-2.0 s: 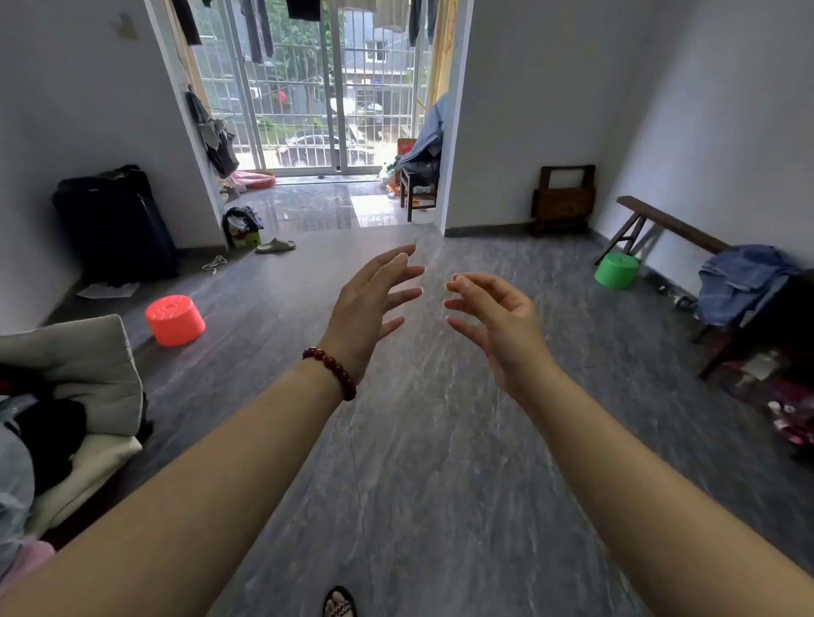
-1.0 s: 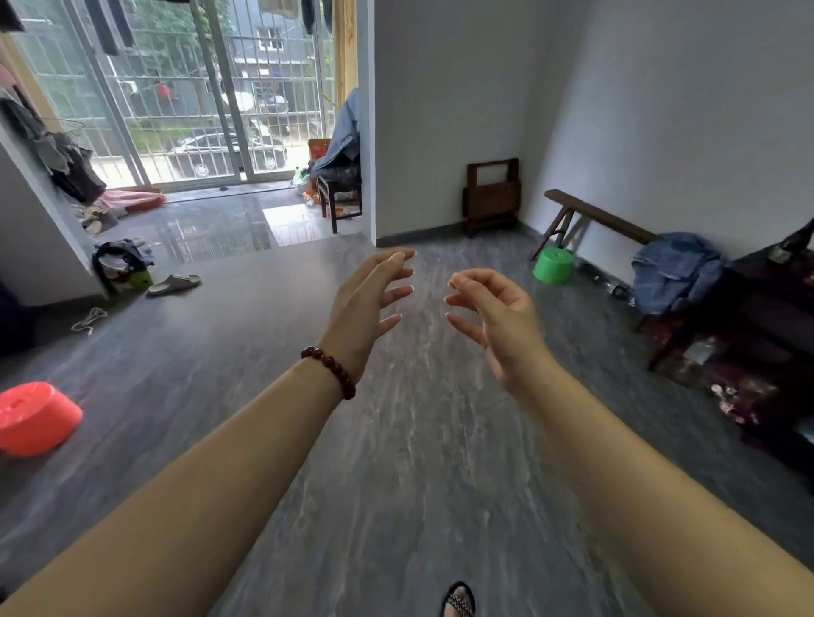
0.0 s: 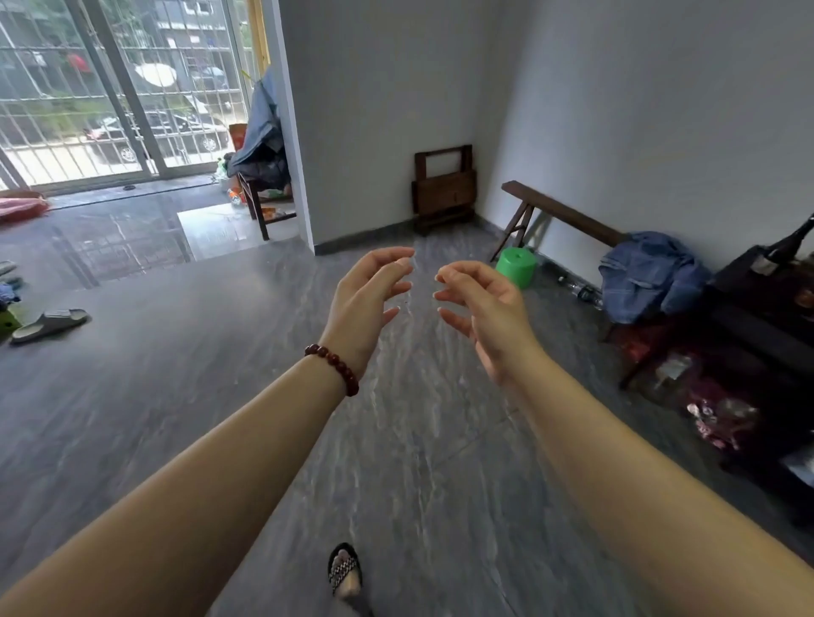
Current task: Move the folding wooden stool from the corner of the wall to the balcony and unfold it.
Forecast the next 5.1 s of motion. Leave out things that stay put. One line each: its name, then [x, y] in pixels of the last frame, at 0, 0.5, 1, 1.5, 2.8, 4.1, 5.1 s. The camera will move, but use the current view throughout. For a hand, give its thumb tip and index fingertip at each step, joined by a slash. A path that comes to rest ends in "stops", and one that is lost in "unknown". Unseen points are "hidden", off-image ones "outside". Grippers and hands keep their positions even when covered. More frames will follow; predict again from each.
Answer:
left hand: [406, 255]/[418, 251] [376, 176]/[384, 171] [380, 151]/[385, 147] [416, 115]/[420, 110] [404, 86]/[407, 82] [428, 66]/[430, 63] [467, 73]/[468, 71]
right hand: [440, 270]/[441, 271] [395, 185]/[395, 183] [396, 155]/[395, 154] [430, 112]/[430, 109] [410, 88]/[409, 86] [431, 72]/[430, 69] [469, 81]/[471, 77]

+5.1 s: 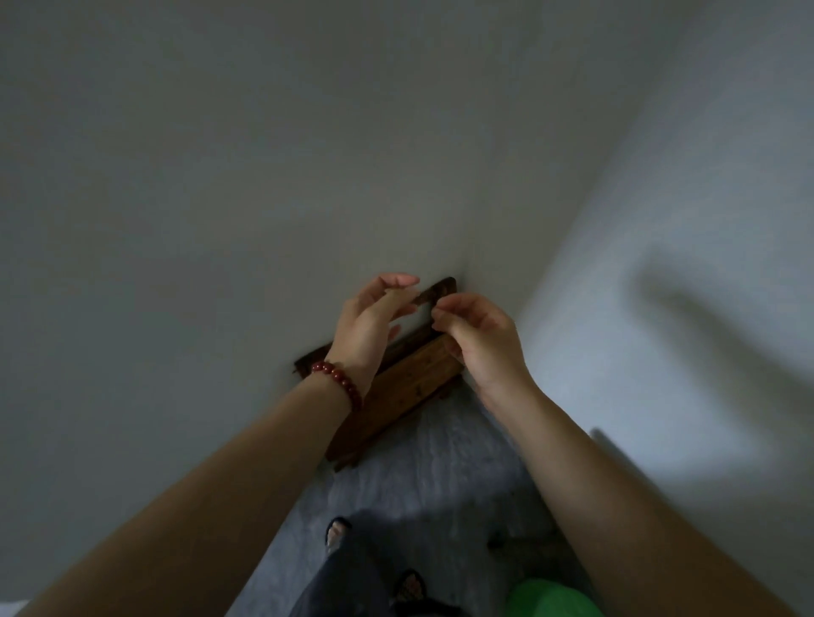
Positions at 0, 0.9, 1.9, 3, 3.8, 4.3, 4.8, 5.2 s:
left hand: [412, 287]/[420, 285] [351, 210]/[357, 205] [388, 273]/[390, 271] [374, 334]/[371, 322] [371, 357]/[372, 333] unknown
right hand: [430, 314]/[434, 306] [367, 228]/[367, 217] [391, 270]/[386, 267] [391, 325]/[383, 314] [398, 338]/[393, 331] [407, 351]/[415, 347] [418, 350]/[420, 348] [415, 333]/[421, 333]

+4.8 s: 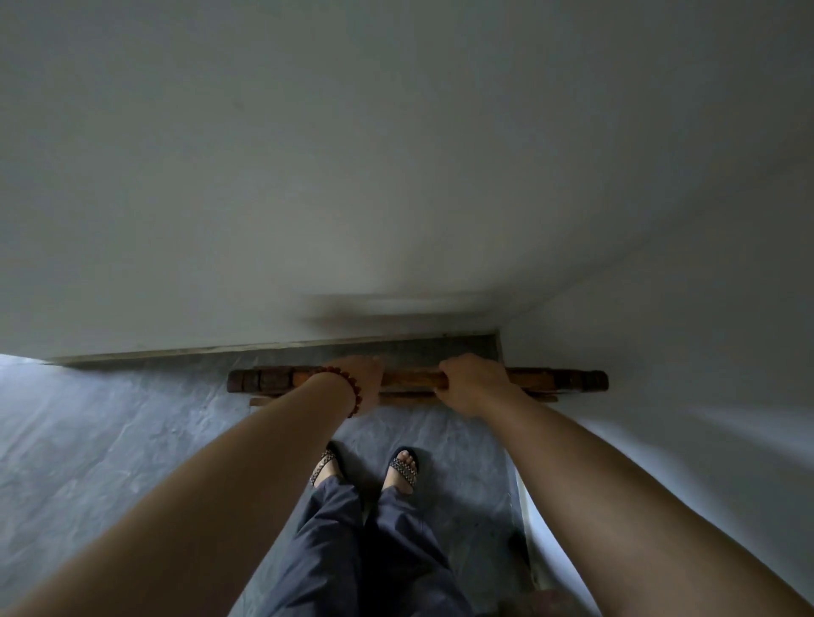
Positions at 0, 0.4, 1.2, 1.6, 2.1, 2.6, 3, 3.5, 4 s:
folding wooden stool: [411, 384] [394, 371] [228, 405] [82, 476] outside outside outside outside outside
left hand: [373, 386]/[375, 378] [360, 390]/[333, 389] outside outside outside outside outside outside outside
right hand: [431, 389]/[440, 380] [414, 409]/[430, 404] [83, 518]/[117, 496] outside outside outside outside outside outside

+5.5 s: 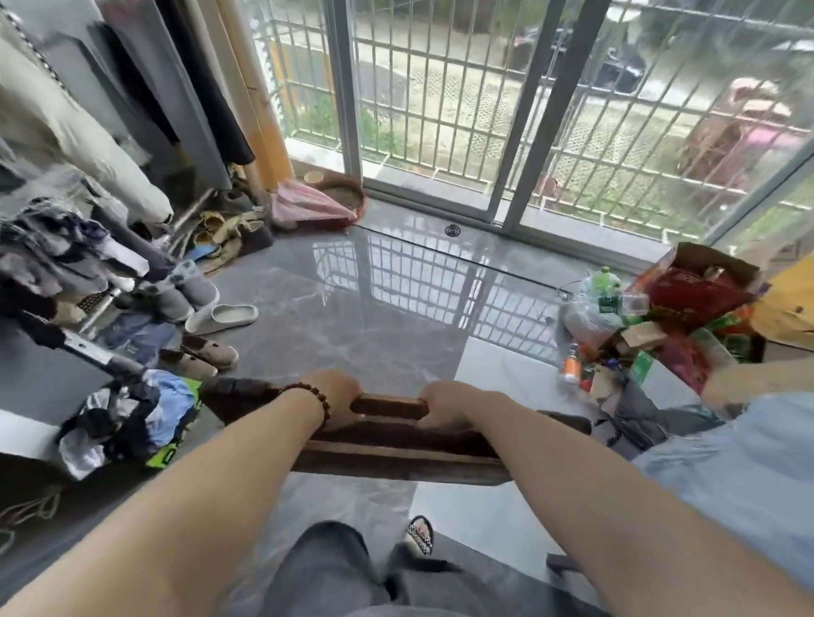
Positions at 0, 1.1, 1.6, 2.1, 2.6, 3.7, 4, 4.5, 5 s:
folding wooden stool: [390, 433] [381, 257] [409, 238] [414, 252] [412, 252] [410, 249] [412, 256] [411, 257] [412, 237]
left hand: [369, 413]/[353, 411] [370, 237]/[365, 238] [390, 229]/[389, 233] [397, 249]/[396, 250] [395, 250]/[394, 253] [396, 252]/[393, 251] [396, 254]/[393, 255] [397, 256]/[392, 257] [403, 243]/[394, 244]
right hand: [416, 425]/[426, 427] [402, 254]/[409, 261] [423, 243]/[427, 248] [424, 254]/[427, 258] [421, 254]/[426, 260] [412, 253]/[424, 245] [415, 247]/[417, 257] [432, 251]/[426, 261] [427, 225]/[421, 230]

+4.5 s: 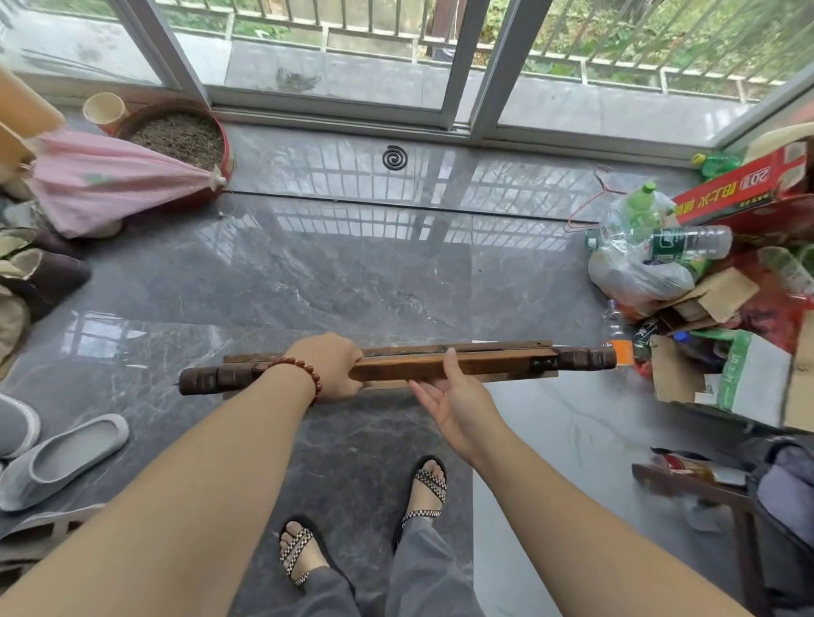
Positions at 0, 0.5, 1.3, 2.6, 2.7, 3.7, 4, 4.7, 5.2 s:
folding wooden stool: [398, 368] [387, 321] [394, 314] [329, 347] [328, 348] [331, 378] [340, 413] [350, 458] [373, 452]
left hand: [368, 379]/[355, 376] [369, 341]/[350, 356] [394, 348]/[386, 371] [359, 354]/[345, 382] [359, 359]/[344, 378] [322, 458]/[327, 429] [335, 508]/[338, 466] [339, 558]/[351, 503] [372, 531]/[344, 484]
right hand: [447, 351]/[430, 358] [411, 276]/[402, 297] [395, 264]/[383, 287] [321, 273]/[315, 297] [321, 275]/[314, 300] [342, 468]/[333, 462] [366, 504]/[348, 484] [375, 526]/[367, 500] [379, 525]/[401, 487]

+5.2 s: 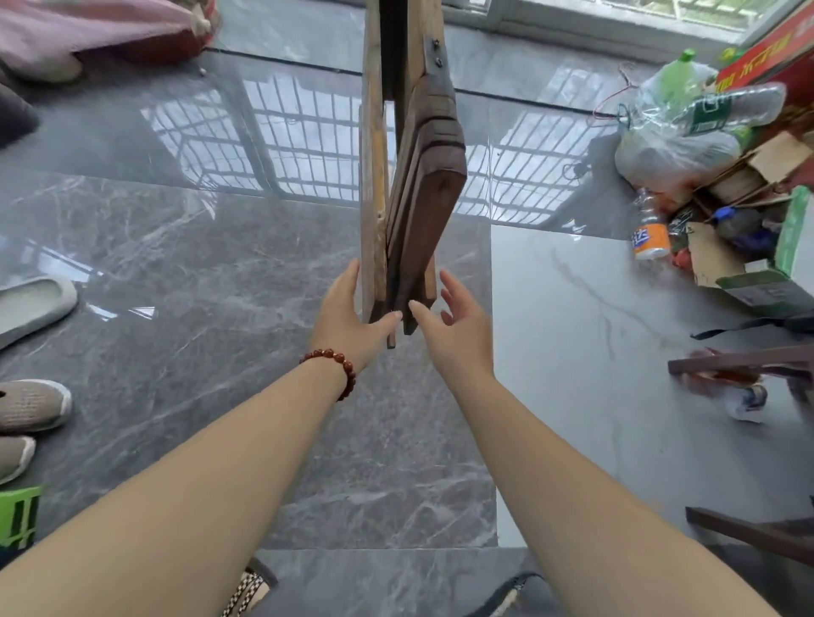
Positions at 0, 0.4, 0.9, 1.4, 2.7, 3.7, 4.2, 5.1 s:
folding wooden stool: [407, 191] [419, 224] [434, 257] [445, 273] [421, 282] [422, 303] [413, 303] [417, 292]
left hand: [402, 305]/[364, 250] [395, 297]/[387, 288] [415, 308]/[410, 297] [408, 332]/[407, 319] [411, 348]/[400, 319] [403, 373]/[387, 343] [388, 378]/[386, 386] [397, 393]/[388, 353]
right hand: [411, 300]/[438, 264] [408, 300]/[407, 291] [428, 314]/[429, 314] [435, 340]/[435, 332] [415, 354]/[409, 341] [410, 375]/[405, 354] [383, 376]/[411, 331] [391, 380]/[404, 347]

